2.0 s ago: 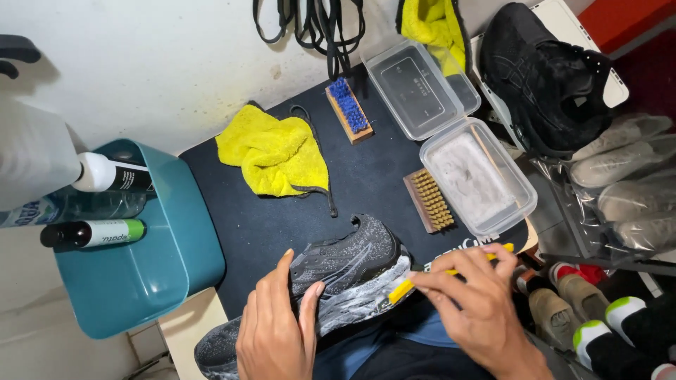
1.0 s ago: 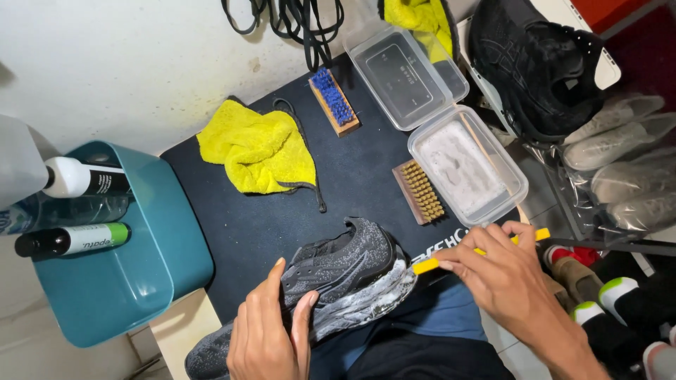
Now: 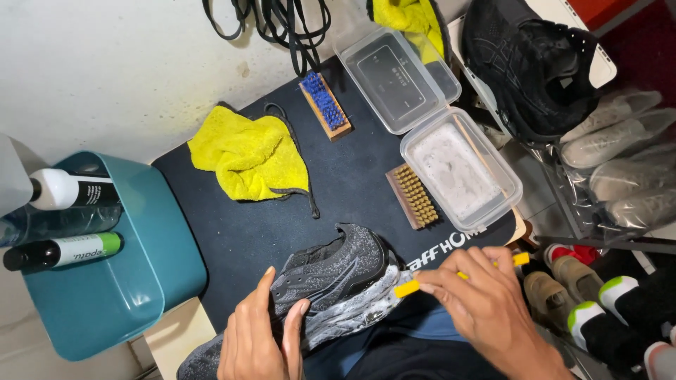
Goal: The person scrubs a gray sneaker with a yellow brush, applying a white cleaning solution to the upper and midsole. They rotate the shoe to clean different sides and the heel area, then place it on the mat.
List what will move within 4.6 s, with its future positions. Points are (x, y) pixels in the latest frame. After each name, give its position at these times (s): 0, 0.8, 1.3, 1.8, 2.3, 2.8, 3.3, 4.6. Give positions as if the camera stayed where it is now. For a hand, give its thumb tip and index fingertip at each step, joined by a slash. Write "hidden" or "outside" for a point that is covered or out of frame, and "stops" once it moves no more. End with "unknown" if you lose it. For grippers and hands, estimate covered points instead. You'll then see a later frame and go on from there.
yellow toothbrush-style brush: (414, 286) (404, 311) (394, 313) (410, 299) (423, 288) (368, 327) (404, 281) (388, 285)
right hand: (430, 279)/(414, 276) (408, 316)/(410, 318) (400, 303)/(397, 301) (415, 285)/(410, 286) (432, 274)/(425, 279) (376, 316)/(380, 323) (409, 275)/(411, 271) (390, 282)/(391, 271)

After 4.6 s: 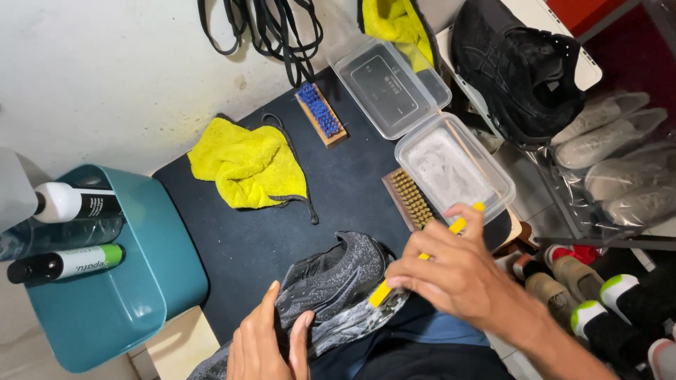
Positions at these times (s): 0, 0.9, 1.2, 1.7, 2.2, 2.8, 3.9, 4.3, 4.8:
yellow toothbrush-style brush: (386, 288) (374, 299) (392, 310) (413, 280) (412, 303) (403, 321) (400, 294) (407, 283) (423, 270)
left hand: (309, 312)/(276, 285) (304, 304)/(273, 283) (304, 304)/(272, 283) (301, 302)/(269, 276) (308, 315)/(276, 287) (311, 320)/(279, 293) (304, 306)/(272, 283) (306, 308)/(272, 284) (328, 305)/(261, 263)
right hand: (387, 285)/(388, 274) (378, 288)/(392, 295) (398, 298)/(403, 303) (419, 276)/(418, 272) (417, 295)/(422, 295) (400, 305)/(414, 311) (402, 294)/(409, 289) (413, 279)/(414, 274) (432, 275)/(433, 275)

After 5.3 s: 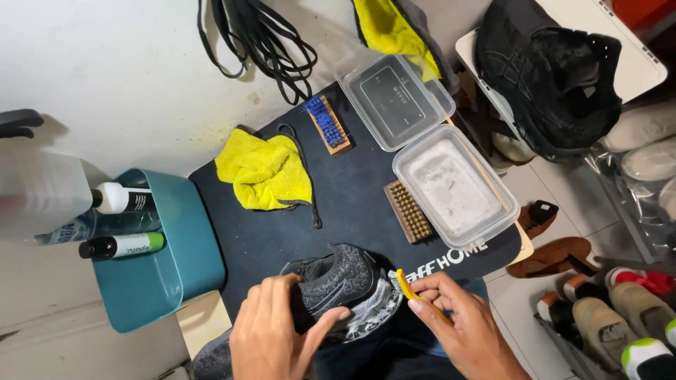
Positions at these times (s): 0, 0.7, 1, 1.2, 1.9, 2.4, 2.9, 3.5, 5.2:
gray knit sneaker: (317, 301) (302, 315) (302, 316) (301, 312) (296, 312) (294, 314) (294, 316) (293, 316) (297, 322)
yellow toothbrush-style brush: (408, 288) (394, 303) (392, 297) (396, 301) (383, 277) (393, 296) (396, 301) (370, 273) (380, 297)
left hand: (345, 307)/(297, 288) (347, 353)/(336, 339) (358, 345)/(343, 341) (359, 335)/(353, 319) (379, 325)/(356, 318) (377, 324)/(345, 337) (375, 327)/(347, 333) (372, 325)/(350, 332) (354, 359)/(337, 363)
right hand: (414, 297)/(409, 293) (407, 320)/(391, 288) (397, 316)/(393, 281) (403, 325)/(395, 287) (396, 298)/(382, 263) (413, 320)/(392, 276) (420, 323)/(394, 283) (389, 293)/(365, 259) (395, 320)/(379, 281)

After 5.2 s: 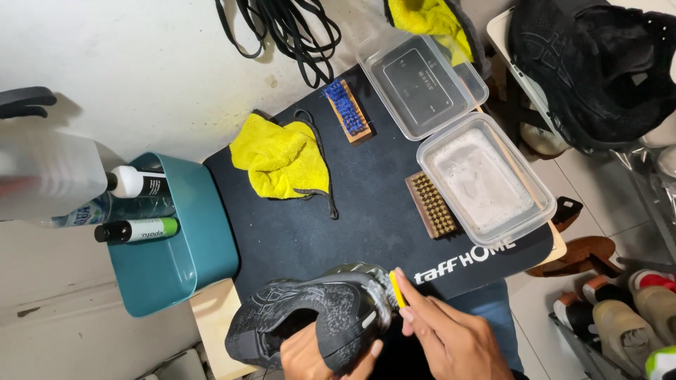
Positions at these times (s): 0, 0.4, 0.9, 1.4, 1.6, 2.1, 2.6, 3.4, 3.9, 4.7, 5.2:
yellow toothbrush-style brush: (398, 291) (405, 276) (400, 269) (397, 264) (415, 294) (415, 291) (401, 262) (410, 280) (401, 256) (409, 280) (414, 288)
left hand: (370, 354)/(352, 357) (395, 320)/(382, 322) (394, 321)/(381, 324) (393, 319)/(382, 318) (393, 319)/(380, 323) (392, 317)/(377, 324) (392, 318)/(376, 322) (391, 319)/(377, 330) (392, 318)/(376, 323) (395, 321)/(376, 332) (396, 321)/(379, 327)
right hand: (413, 315)/(397, 274) (423, 296)/(405, 260) (415, 293)/(401, 259) (416, 288)/(399, 254) (431, 309)/(414, 275) (430, 302)/(414, 270) (418, 282)/(405, 251) (423, 295)/(410, 260) (415, 280)/(399, 248) (426, 296)/(403, 266) (425, 297)/(411, 267)

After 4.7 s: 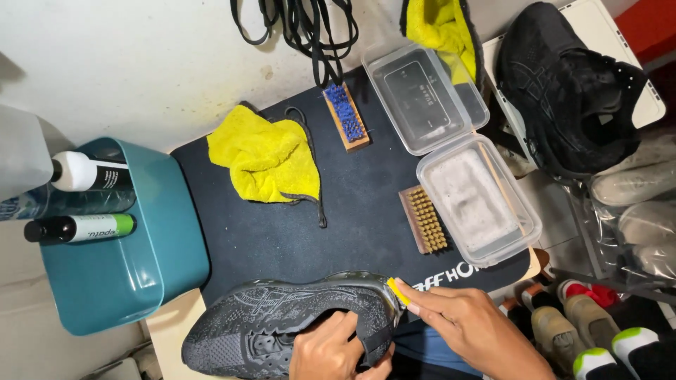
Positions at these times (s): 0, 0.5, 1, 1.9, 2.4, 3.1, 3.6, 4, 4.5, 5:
yellow toothbrush-style brush: (398, 292) (401, 299) (400, 289) (382, 268) (395, 278) (427, 319) (426, 308) (409, 303) (365, 331) (404, 278)
left hand: (385, 335)/(365, 347) (387, 335)/(369, 342) (387, 334)/(373, 341) (383, 337)/(365, 349) (386, 338)/(375, 336) (315, 325)/(250, 355) (388, 270)/(319, 271) (390, 253)/(334, 267) (392, 256)/(330, 268) (276, 318)/(255, 298)
right hand: (415, 309)/(393, 277) (413, 310)/(398, 278) (413, 304)/(397, 273) (401, 287)/(385, 257) (408, 305)/(397, 267) (436, 334)/(430, 309) (440, 305)/(433, 309) (410, 304)/(417, 309) (380, 320)/(386, 331) (415, 285)/(424, 273)

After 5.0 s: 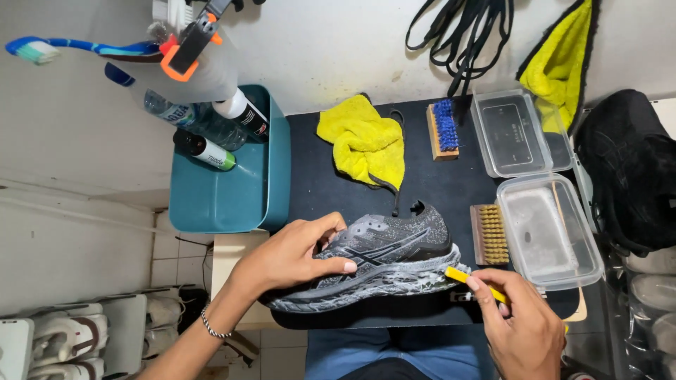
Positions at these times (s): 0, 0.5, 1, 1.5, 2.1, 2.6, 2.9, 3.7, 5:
gray knit sneaker: (370, 264) (379, 281) (376, 282) (375, 280) (381, 285) (390, 294) (391, 291) (382, 289) (397, 273)
yellow toothbrush-style brush: (463, 277) (400, 307) (435, 286) (373, 328) (396, 318) (401, 343) (408, 339) (457, 260) (402, 318)
left hand: (355, 267)/(335, 248) (366, 294)/(346, 284) (364, 291)/(348, 281) (362, 288)/(345, 282) (369, 295)/(348, 289) (370, 317)/(357, 295) (372, 316)/(355, 301) (367, 317)/(344, 305) (384, 300)/(366, 289)
right hand: (474, 284)/(483, 277) (419, 313)/(417, 319) (434, 308)/(436, 311) (388, 332)/(389, 342) (409, 323)/(413, 335) (416, 338)/(428, 357) (423, 341)/(442, 356) (460, 273)/(478, 286) (414, 320)/(427, 335)

